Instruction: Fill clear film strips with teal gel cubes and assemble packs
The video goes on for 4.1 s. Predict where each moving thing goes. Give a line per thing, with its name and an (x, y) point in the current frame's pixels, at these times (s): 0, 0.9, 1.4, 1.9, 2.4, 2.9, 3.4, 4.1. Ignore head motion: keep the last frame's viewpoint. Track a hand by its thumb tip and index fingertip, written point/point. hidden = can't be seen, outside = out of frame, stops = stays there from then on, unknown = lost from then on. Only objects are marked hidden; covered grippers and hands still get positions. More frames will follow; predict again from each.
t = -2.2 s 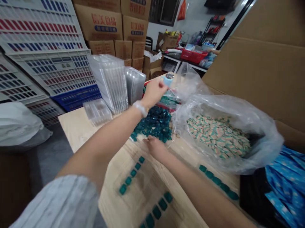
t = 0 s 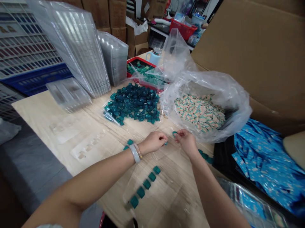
teal gel cube: (166, 143) (167, 145) (168, 138) (175, 135) (173, 131) (171, 133) stops
left hand: (165, 140)/(167, 145) (166, 141)/(167, 146) (168, 139)/(171, 138) (168, 132)/(168, 135) (173, 117)/(176, 120) (165, 138)/(165, 138) (164, 138)/(164, 138) (151, 120)/(153, 120)
right hand: (174, 132)/(177, 134) (173, 134)/(172, 129) (171, 137)/(170, 134) (173, 138)/(172, 134) (173, 133)/(169, 132) (174, 136)/(170, 133) (171, 134)/(166, 132) (167, 126)/(163, 123)

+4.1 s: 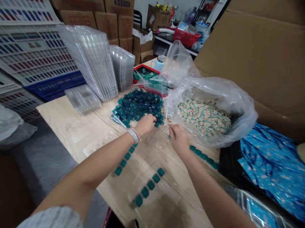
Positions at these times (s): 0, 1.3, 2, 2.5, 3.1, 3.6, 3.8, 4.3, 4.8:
left hand: (156, 124)/(157, 124) (163, 145)/(169, 146) (163, 144)/(169, 144) (170, 144)/(175, 141) (170, 148)/(174, 146) (161, 145)/(167, 145) (159, 143)/(166, 142) (165, 139)/(164, 140) (161, 130)/(160, 133)
right hand: (170, 129)/(167, 126) (172, 142)/(170, 137) (172, 141)/(171, 138) (176, 142)/(177, 142) (174, 147)/(172, 143) (169, 139)/(168, 140) (171, 141)/(170, 135) (184, 142)/(181, 139) (183, 141)/(182, 142)

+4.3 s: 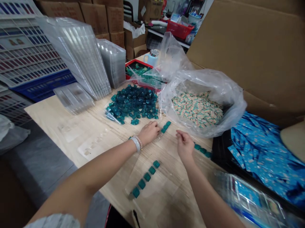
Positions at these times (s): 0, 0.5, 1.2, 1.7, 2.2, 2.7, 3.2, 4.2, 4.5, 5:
teal gel cube: hidden hidden (162, 128) (161, 131) (161, 135) (163, 134) (166, 133) (160, 134) stops
left hand: (160, 133)/(159, 134) (154, 124)/(154, 127) (159, 118)/(162, 124) (161, 128)/(162, 127) (156, 140)/(156, 137) (156, 140)/(155, 139) (163, 135)/(164, 136) (154, 137)/(155, 138) (134, 124)/(134, 123) (147, 131)/(150, 128)
right hand: (178, 134)/(175, 132) (176, 134)/(175, 135) (161, 129)/(160, 127) (163, 136)/(161, 132) (163, 138)/(160, 136) (165, 136)/(162, 132) (166, 136)/(165, 131) (162, 138)/(158, 134) (149, 129)/(146, 124) (149, 132)/(149, 129)

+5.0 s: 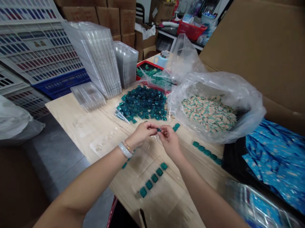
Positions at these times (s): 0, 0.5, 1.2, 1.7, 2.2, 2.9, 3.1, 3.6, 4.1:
teal gel cube: (159, 130) (167, 145) (167, 139) (167, 139) (168, 139) (167, 140) (166, 138) stops
teal gel cube: hidden hidden hidden hidden hidden hidden (148, 115) (150, 122) (173, 155)
left hand: (158, 131)/(160, 129) (166, 150)/(172, 144) (158, 140)/(162, 140) (159, 141)/(160, 143) (166, 141)/(169, 140) (167, 140)/(169, 141) (150, 119)/(152, 118) (148, 124)/(153, 123) (183, 163)/(181, 158)
right hand: (159, 133)/(159, 130) (169, 151)/(168, 147) (168, 141)/(166, 140) (164, 139)/(161, 141) (170, 144)/(166, 141) (171, 142)/(167, 141) (172, 142)/(169, 140) (152, 124)/(149, 122) (179, 162)/(175, 164)

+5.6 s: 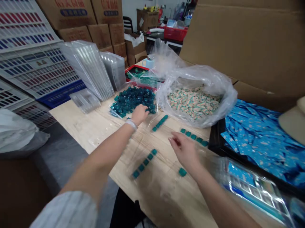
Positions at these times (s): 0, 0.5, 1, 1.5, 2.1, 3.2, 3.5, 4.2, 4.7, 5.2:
teal gel cube: hidden hidden (148, 115) (176, 170) (177, 189) (180, 209) (186, 200) (179, 177) (183, 181) (183, 181)
teal gel cube: hidden (140, 117) (141, 122) (164, 181) (166, 190) (167, 200) (172, 193) (170, 185) (178, 189) (178, 196)
teal gel cube: hidden hidden hidden hidden hidden hidden (173, 209) (172, 194) (174, 198) (177, 202)
left hand: (149, 114)/(149, 111) (139, 116)/(143, 114) (140, 122)/(143, 118) (167, 172)/(172, 172) (173, 191)/(176, 193) (180, 206)/(180, 212) (185, 201)/(181, 208) (174, 188)/(178, 187) (179, 193)/(185, 186) (179, 200)/(187, 200)
right hand: (170, 138)/(169, 134) (152, 114)/(150, 112) (150, 117)/(148, 115) (178, 173)/(174, 165) (177, 193)/(173, 180) (182, 214)/(176, 202) (189, 207)/(183, 195) (182, 179)/(179, 179) (185, 194)/(181, 191) (185, 205)/(182, 198)

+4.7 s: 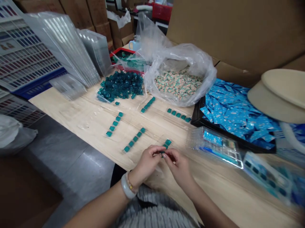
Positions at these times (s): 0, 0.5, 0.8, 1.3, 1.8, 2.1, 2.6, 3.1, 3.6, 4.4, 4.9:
teal gel cube: (162, 154) (163, 159) (164, 158) (165, 157) (165, 160) (161, 150) (159, 150) (157, 149) stops
teal gel cube: (160, 161) (162, 164) (163, 164) (160, 165) (156, 167) (156, 167) (156, 167) (156, 161) (156, 156) (150, 153) (150, 153)
clear plastic blister tray: (166, 156) (166, 156) (166, 156) (166, 156) (166, 156) (165, 154) (162, 151) stops
left hand: (162, 155)/(167, 149) (162, 160)/(168, 160) (162, 159)/(168, 159) (161, 159)/(169, 154) (167, 159)/(166, 170) (157, 157)/(160, 159) (154, 162)/(158, 162) (153, 164)/(156, 161) (148, 157)/(151, 149) (121, 101)/(123, 102) (126, 147)/(135, 144)
right hand: (167, 156)/(165, 155) (166, 163)/(164, 159) (168, 161)/(167, 161) (168, 161)/(164, 155) (169, 164)/(165, 158) (163, 153)/(164, 155) (159, 150)/(156, 150) (157, 152)/(155, 152) (157, 157)/(154, 156) (130, 97)/(129, 98) (147, 127)/(146, 125)

